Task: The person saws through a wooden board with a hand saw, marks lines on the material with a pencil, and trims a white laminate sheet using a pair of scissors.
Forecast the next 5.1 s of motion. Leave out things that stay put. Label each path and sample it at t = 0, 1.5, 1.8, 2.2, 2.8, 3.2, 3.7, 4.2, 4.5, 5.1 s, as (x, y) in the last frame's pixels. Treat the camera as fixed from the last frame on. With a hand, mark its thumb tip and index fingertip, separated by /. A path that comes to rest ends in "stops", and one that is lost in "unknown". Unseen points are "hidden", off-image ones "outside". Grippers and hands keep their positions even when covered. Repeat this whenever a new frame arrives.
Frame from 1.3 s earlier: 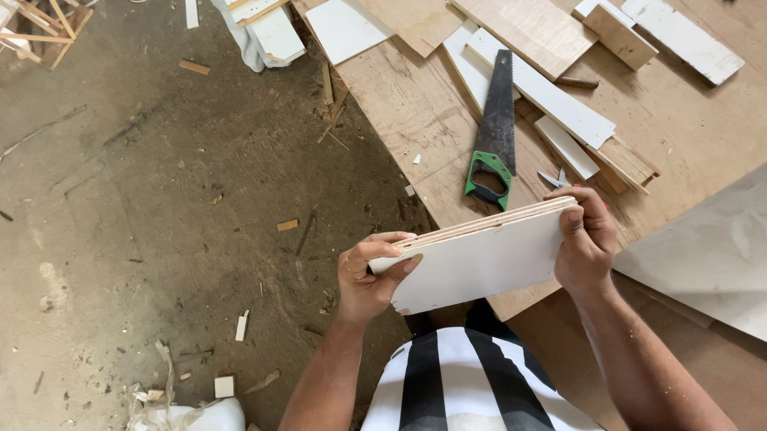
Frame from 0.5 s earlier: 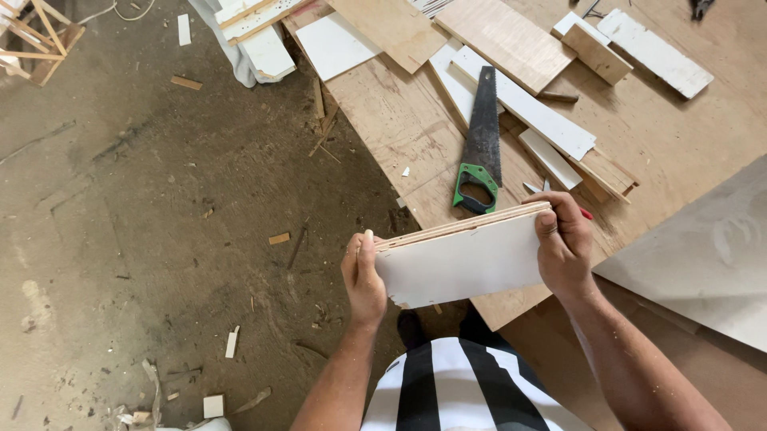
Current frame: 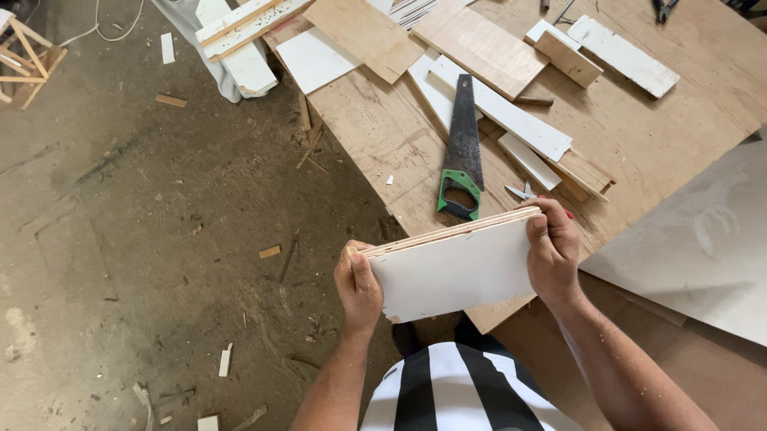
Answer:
white-faced plywood board: (453, 266) (475, 279) (478, 286) (486, 284) (524, 277) (525, 272) (545, 257) stops
left hand: (354, 256)/(373, 260) (443, 253)/(436, 255) (446, 256)/(437, 270) (453, 252)/(448, 265) (513, 230)/(510, 255) (528, 257)/(516, 273) (554, 224)/(538, 221) (547, 235)/(536, 218) (522, 251)/(520, 230) (529, 257)/(542, 234)
right hand: (535, 215)/(519, 211) (554, 232)/(538, 220) (534, 258)/(538, 235) (552, 246)/(540, 245) (569, 270)/(567, 253) (594, 290)/(599, 274) (554, 278)/(546, 280) (544, 275)/(534, 278) stops

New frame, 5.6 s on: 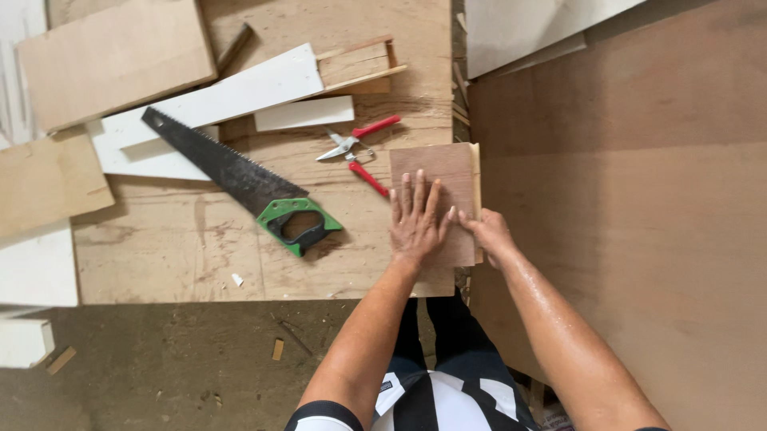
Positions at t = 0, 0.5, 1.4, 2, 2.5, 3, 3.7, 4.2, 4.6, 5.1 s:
white-faced plywood board: (435, 206) (438, 209) (440, 183) (441, 206) (435, 208) (436, 203) (435, 199) stops
hand saw with green handle: (246, 183) (246, 183) (241, 165) (268, 148) (537, 203) (493, 219) (495, 227) (496, 193) (500, 192) (501, 226)
right hand: (458, 213)/(458, 217) (462, 207)/(486, 190) (325, 225)/(299, 217) (347, 195)/(345, 175) (546, 278)/(546, 269) (511, 289)/(513, 284) (512, 296)/(513, 296) (508, 252)/(509, 254) (511, 242)/(515, 245) (510, 282)/(511, 281)

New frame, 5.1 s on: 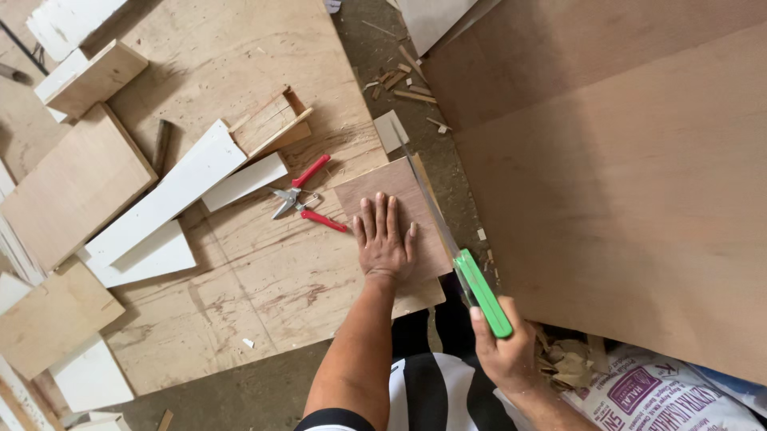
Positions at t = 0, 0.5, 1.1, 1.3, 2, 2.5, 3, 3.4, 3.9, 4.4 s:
hand saw with green handle: (454, 243) (440, 214) (430, 194) (441, 204) (436, 186) (477, 261) (472, 287) (467, 281) (422, 180) (425, 182)
right hand: (474, 303)/(477, 299) (453, 273)/(462, 275) (444, 245)/(453, 247) (457, 259)/(463, 256) (460, 251)/(465, 249) (508, 332)/(511, 336) (502, 358)/(505, 360) (496, 349)/(500, 343) (439, 227)/(446, 227) (444, 229)/(452, 225)

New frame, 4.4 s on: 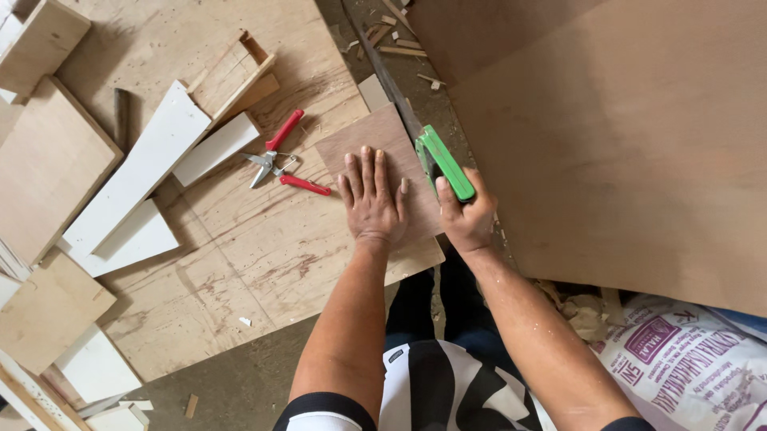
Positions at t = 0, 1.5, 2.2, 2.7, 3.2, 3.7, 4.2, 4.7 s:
hand saw with green handle: (415, 127) (485, 250) (478, 261) (412, 122) (511, 62) (478, 241) (488, 277) (425, 153)
right hand: (440, 180)/(449, 175) (524, 324)/(528, 319) (510, 328)/(517, 326) (434, 162)/(443, 166) (497, 48)/(488, 85) (512, 312)/(516, 313) (524, 343)/(529, 341) (444, 198)/(456, 200)

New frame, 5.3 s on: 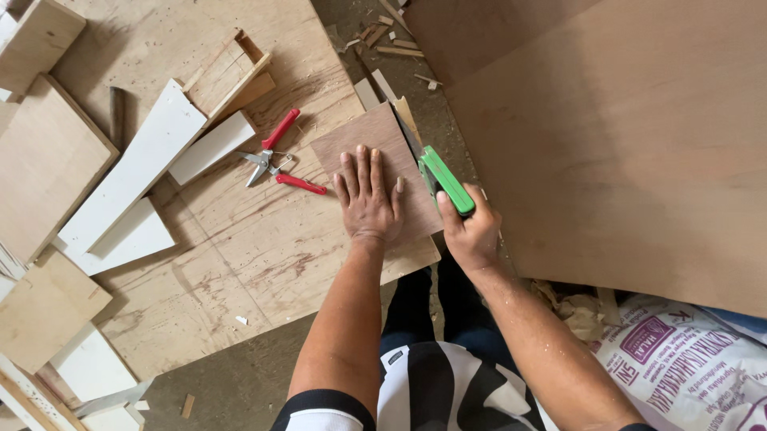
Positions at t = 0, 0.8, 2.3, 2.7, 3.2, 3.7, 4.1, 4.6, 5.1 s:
hand saw with green handle: (416, 146) (410, 147) (517, 287) (525, 294) (487, 269) (445, 194) (440, 180) (485, 200) (521, 303)
right hand: (442, 194)/(452, 191) (441, 191)/(454, 184) (540, 347)/(545, 336) (550, 353)/(557, 345) (515, 332)/(525, 326) (464, 239)/(473, 233) (458, 223)/(467, 212) (515, 270)/(521, 272) (551, 359)/(554, 352)

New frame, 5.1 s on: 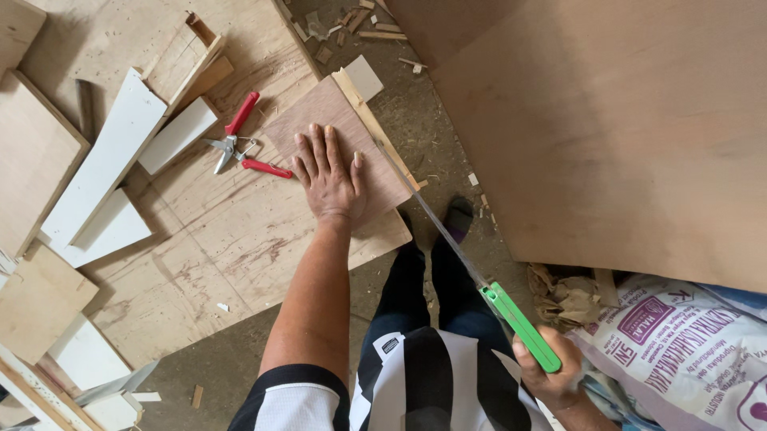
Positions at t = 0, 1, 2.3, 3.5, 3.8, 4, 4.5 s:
white-faced plywood board: (340, 150) (344, 157) (366, 146) (139, 392) outside outside (193, 430)
hand saw with green handle: (477, 279) (419, 161) (92, 31) stops
left hand: (357, 156)/(326, 127) (364, 161)/(332, 133) (393, 160)/(376, 127) outside/(155, 391) outside outside outside
right hand: (519, 340)/(523, 333) (446, 207)/(452, 215) (362, 126)/(375, 92) (125, 372)/(107, 303) (84, 393)/(113, 385) (97, 427)/(116, 408) (140, 378)/(156, 362)

